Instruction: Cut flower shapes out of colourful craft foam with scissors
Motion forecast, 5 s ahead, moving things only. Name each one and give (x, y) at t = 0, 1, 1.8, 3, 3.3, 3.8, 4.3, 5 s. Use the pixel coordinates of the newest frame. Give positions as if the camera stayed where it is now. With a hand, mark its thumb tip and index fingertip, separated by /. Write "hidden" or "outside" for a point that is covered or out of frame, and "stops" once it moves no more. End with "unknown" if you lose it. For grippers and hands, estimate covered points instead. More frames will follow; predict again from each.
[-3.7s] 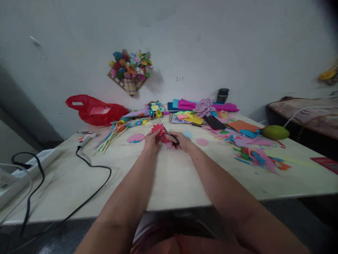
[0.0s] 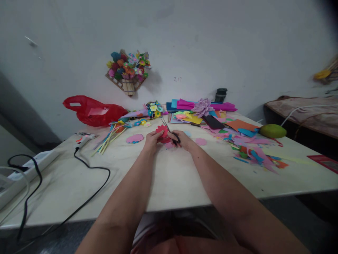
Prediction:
right hand: (166, 133)/(170, 138) (166, 136)/(167, 139) (164, 140)/(169, 142) (168, 139)/(173, 145) (168, 140)/(173, 144) (167, 141)/(173, 143) (167, 139)/(173, 143) (167, 139)/(171, 141)

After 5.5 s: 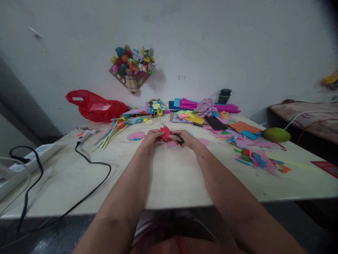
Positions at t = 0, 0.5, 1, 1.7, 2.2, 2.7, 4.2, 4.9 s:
left hand: (166, 132)/(164, 135) (165, 131)/(163, 133) (166, 131)/(164, 133) (165, 131)/(164, 134) (163, 130)/(162, 132) stops

